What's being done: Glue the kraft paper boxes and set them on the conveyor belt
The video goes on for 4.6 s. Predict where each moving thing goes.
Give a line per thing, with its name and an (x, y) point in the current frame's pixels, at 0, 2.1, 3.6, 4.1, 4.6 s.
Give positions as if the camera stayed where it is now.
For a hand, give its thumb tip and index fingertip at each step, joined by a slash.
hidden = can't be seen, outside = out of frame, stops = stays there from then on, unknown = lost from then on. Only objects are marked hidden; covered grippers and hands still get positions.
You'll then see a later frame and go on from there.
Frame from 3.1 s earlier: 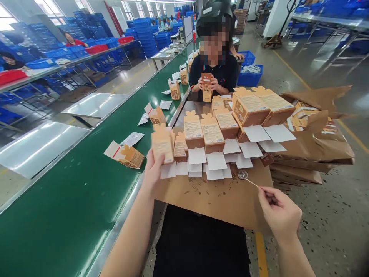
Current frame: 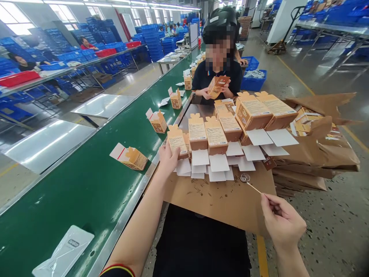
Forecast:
thin glue stick: (255, 189) (210, 206) (233, 198) (254, 181) (225, 196)
kraft paper box: (177, 142) (152, 188) (155, 127) stops
kraft paper box: hidden (181, 138) (180, 137) (161, 171) (165, 178)
left hand: (180, 147)/(176, 141) (163, 196)/(149, 184) (178, 136)/(174, 139) (160, 177)/(159, 170) (172, 188)/(164, 175)
right hand: (262, 195)/(260, 197) (218, 209)/(216, 215) (241, 205)/(241, 208) (256, 181)/(255, 187) (231, 199)/(231, 202)

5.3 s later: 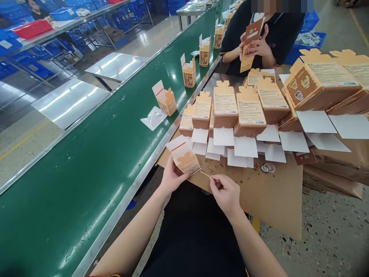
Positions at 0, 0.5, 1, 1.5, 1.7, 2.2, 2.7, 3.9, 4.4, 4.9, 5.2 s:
thin glue stick: (206, 175) (215, 187) (222, 190) (221, 187) (244, 191) (265, 195) (287, 175) (214, 173) (222, 180) (229, 182) (247, 186)
kraft paper box: (186, 157) (190, 162) (114, 150) (124, 142) (165, 101) stops
kraft paper box: (253, 40) (253, 40) (253, 40) (253, 40) (253, 40) (253, 40) (171, 120) (193, 156) (194, 161) (125, 141) (132, 127)
left hand: (192, 171)/(182, 154) (197, 173)/(184, 157) (137, 152)/(118, 147) (146, 150)/(128, 140) (137, 149)/(112, 141) (174, 93)/(171, 97) (163, 132)/(161, 126) (197, 171)/(188, 156) (195, 172)/(187, 159) (140, 151)/(120, 144) (164, 125)/(161, 122)
right hand: (213, 177)/(209, 185) (224, 189)/(220, 197) (231, 194)/(228, 201) (231, 192)/(229, 198) (252, 200)/(250, 204) (275, 207)/(272, 207) (293, 178)/(285, 182) (222, 177)/(218, 182) (230, 185)/(225, 191) (239, 189)/(235, 192) (257, 194)/(253, 197)

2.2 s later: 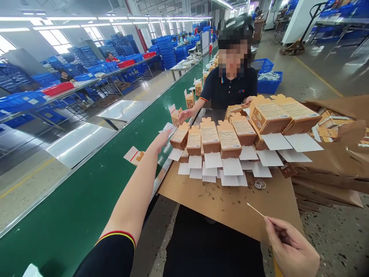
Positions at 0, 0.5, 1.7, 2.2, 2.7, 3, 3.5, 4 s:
thin glue stick: (256, 210) (272, 189) (210, 195) (217, 201) (224, 202) (238, 203) (261, 198) (265, 187)
kraft paper box: (180, 136) (158, 156) (188, 180) (189, 184) (132, 173) (140, 162) stops
kraft paper box: (183, 149) (183, 149) (183, 149) (183, 149) (183, 149) (183, 149) (172, 150) (175, 171)
left hand: (171, 130)/(169, 133) (163, 162)/(161, 157) (195, 195)/(187, 181) (194, 196)/(185, 184) (143, 181)/(125, 177) (164, 155)/(161, 153) (174, 154)/(171, 154) (179, 175)/(174, 168)
right hand: (265, 220)/(265, 223) (276, 190)/(274, 196) (218, 198)/(215, 204) (225, 204)/(222, 211) (231, 207)/(231, 212) (247, 209)/(246, 213) (270, 204)/(267, 208) (265, 185)/(268, 193)

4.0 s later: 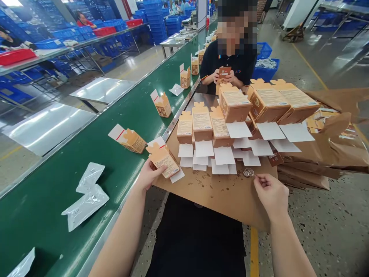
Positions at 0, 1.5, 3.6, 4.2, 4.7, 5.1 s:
thin glue stick: (254, 175) (195, 192) hidden (255, 175) (182, 179) (180, 176)
kraft paper box: (164, 159) (169, 167) (178, 90) stops
kraft paper box: (224, 77) (224, 77) (161, 111) (155, 161) (157, 160) (159, 161)
left hand: (167, 164)/(163, 156) (173, 178)/(166, 164) (160, 120)/(167, 117) (164, 169)/(154, 160) (167, 168)/(161, 162) (169, 171)/(161, 163)
right hand: (254, 174)/(256, 180) (204, 195)/(201, 203) unknown

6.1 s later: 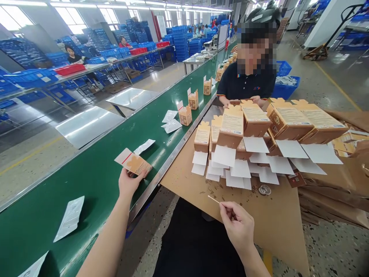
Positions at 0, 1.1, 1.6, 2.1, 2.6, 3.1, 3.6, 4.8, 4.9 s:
thin glue stick: (214, 200) (281, 211) (280, 196) (258, 199) (200, 192) (216, 201) (222, 203) (276, 203) (279, 198)
kraft paper box: (135, 163) (173, 131) stops
kraft paper box: (231, 127) (233, 128) (178, 167) (185, 170) (185, 170) (189, 180) (140, 163) (183, 133) (183, 133)
kraft paper box: hidden (237, 90) (237, 90) (237, 90) (237, 90) (237, 90) (237, 90) (208, 126) (208, 125)
left hand: (146, 170)/(134, 167) (235, 122)/(224, 120) (182, 175)/(178, 165) (190, 180)/(183, 171) (190, 182)/(183, 171) (194, 191)/(186, 177) (151, 169)/(138, 165) (213, 120)/(208, 128) (216, 122)/(210, 132)
right hand: (221, 204)/(219, 211) (295, 225)/(287, 227) (285, 197)/(280, 202) (263, 207)/(263, 209) (202, 193)/(199, 201) (223, 205)/(219, 212) (230, 209)/(228, 214) (289, 214)/(282, 215) (286, 202)/(281, 206)

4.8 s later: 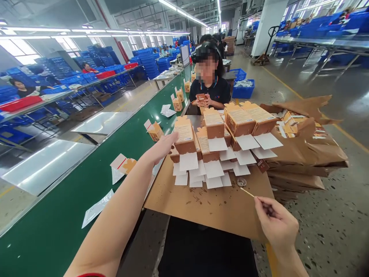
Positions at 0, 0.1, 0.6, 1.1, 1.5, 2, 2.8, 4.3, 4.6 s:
thin glue stick: (247, 192) (249, 187) (245, 183) (248, 189) (191, 204) (197, 202) (204, 212) (245, 204) (248, 186)
kraft paper box: (184, 135) (185, 135) (177, 140) (141, 176) (169, 184) (175, 193) hidden (128, 172) (128, 172)
kraft paper box: (177, 148) (177, 148) (177, 148) (177, 148) (177, 148) (177, 148) (177, 148) (178, 147) (161, 156)
left hand: (179, 132)/(179, 140) (182, 133)/(181, 143) (166, 140)/(178, 148) (153, 186)/(153, 172) (178, 195)/(171, 188) (182, 204)/(173, 192) unknown
right hand: (257, 199)/(254, 202) (254, 189)/(254, 194) (245, 184)/(248, 190) (252, 192)/(253, 197) (195, 204)/(193, 212) (203, 204)/(202, 211) (211, 214)/(210, 222) (253, 208)/(253, 212) (252, 188)/(252, 193)

